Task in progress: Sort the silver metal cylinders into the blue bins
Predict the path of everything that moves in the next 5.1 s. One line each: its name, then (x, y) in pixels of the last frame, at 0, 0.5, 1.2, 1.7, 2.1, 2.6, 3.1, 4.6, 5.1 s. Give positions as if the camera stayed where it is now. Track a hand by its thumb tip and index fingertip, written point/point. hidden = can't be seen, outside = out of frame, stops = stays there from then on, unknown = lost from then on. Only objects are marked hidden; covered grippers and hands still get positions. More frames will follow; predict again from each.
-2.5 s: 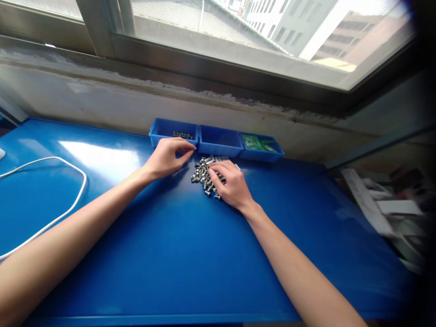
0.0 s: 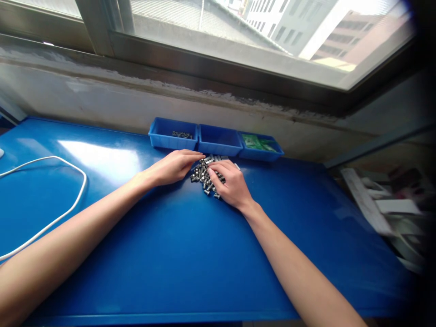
small silver screw: hidden hidden hidden (201, 158) (177, 128) hidden hidden hidden hidden
left hand: (194, 163)/(207, 158) (193, 165)/(200, 164) (197, 161)/(196, 160) (201, 158)/(194, 161) (182, 127)/(178, 127) (194, 166)/(204, 164) (191, 165)/(194, 167) (198, 168)/(202, 161) (192, 173)/(199, 171)

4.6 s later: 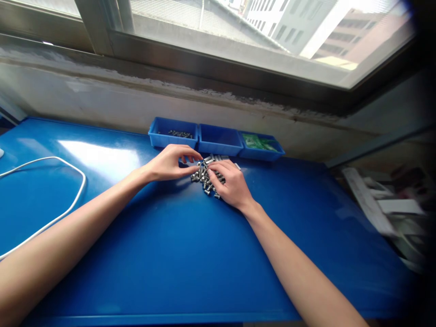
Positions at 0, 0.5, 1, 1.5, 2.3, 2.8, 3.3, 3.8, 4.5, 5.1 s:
small silver screws: hidden hidden (196, 165) (198, 154) hidden hidden hidden hidden hidden hidden
small silver screw: hidden hidden hidden hidden hidden hidden (200, 155) (184, 134) hidden hidden
left hand: (199, 167)/(202, 161) (193, 173)/(200, 170) (197, 166)/(196, 165) (200, 156)/(197, 155) (195, 160)/(203, 157) (194, 167)/(199, 169) (200, 160)/(201, 154) (188, 136)/(184, 133) (197, 161)/(201, 158) (195, 167)/(198, 162)

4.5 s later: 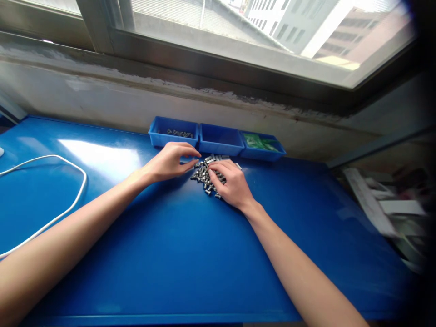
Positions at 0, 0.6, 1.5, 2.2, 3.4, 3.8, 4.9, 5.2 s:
left hand: (198, 161)/(202, 158) (196, 167)/(199, 162) (196, 138)/(190, 144) (197, 168)/(204, 165) (199, 141)/(193, 139) (189, 136)/(189, 127) (198, 167)/(203, 166) (195, 166)/(199, 167)

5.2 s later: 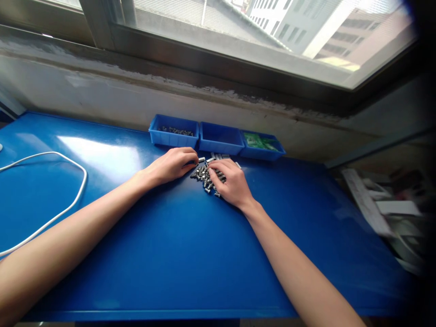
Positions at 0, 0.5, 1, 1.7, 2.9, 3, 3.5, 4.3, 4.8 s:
small silver screw: hidden (201, 155) (178, 122) hidden hidden hidden hidden hidden hidden
left hand: (195, 164)/(199, 165) (204, 156)/(201, 155) (182, 124)/(180, 118) (198, 168)/(210, 167) (190, 131)/(184, 129) (184, 128)/(179, 123) (195, 155)/(200, 150) (201, 169)/(206, 165) (200, 165)/(203, 163)

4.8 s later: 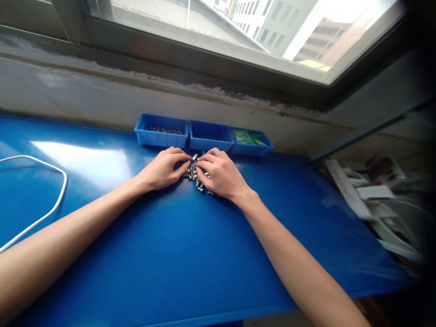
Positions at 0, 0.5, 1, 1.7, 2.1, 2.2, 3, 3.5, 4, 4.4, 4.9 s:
silver metal cylinder: hidden hidden hidden hidden hidden hidden hidden hidden (229, 164) (229, 157) (217, 139)
left hand: (191, 164)/(194, 161) (181, 153)/(190, 152) (185, 165)/(194, 162) (182, 161)/(190, 161) (181, 158)/(189, 159) (182, 158)/(189, 158) (173, 147)/(182, 147) (195, 172)/(204, 160) (201, 170)/(206, 161) (205, 167)/(207, 160) (204, 165)/(207, 158)
right hand: (198, 168)/(195, 169) (199, 162)/(195, 166) (204, 172)/(196, 171) (207, 171)/(198, 171) (205, 170)/(200, 173) (205, 170)/(202, 173) (185, 136)/(186, 136) (231, 163)/(226, 157) (227, 167)/(227, 164) (225, 160)/(224, 158) (216, 136)/(217, 138)

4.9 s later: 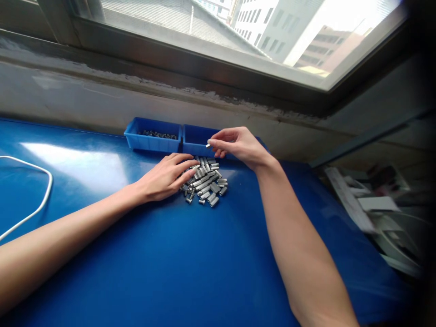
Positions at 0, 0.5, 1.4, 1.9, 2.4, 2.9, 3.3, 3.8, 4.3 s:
silver metal cylinder: hidden hidden hidden (212, 173) (207, 160) (209, 144) (209, 144) (209, 144) hidden
pair of silver metal cylinders: hidden hidden hidden hidden (232, 169) (232, 169) (229, 169) (218, 172) (208, 153)
right hand: (206, 142)/(209, 144) (215, 156)/(220, 152) (217, 188)/(215, 171) (215, 177)/(214, 170) (211, 162)/(208, 160) (220, 144)/(219, 144) (230, 176)/(229, 169) (216, 177)/(218, 172) (211, 160)/(206, 153)

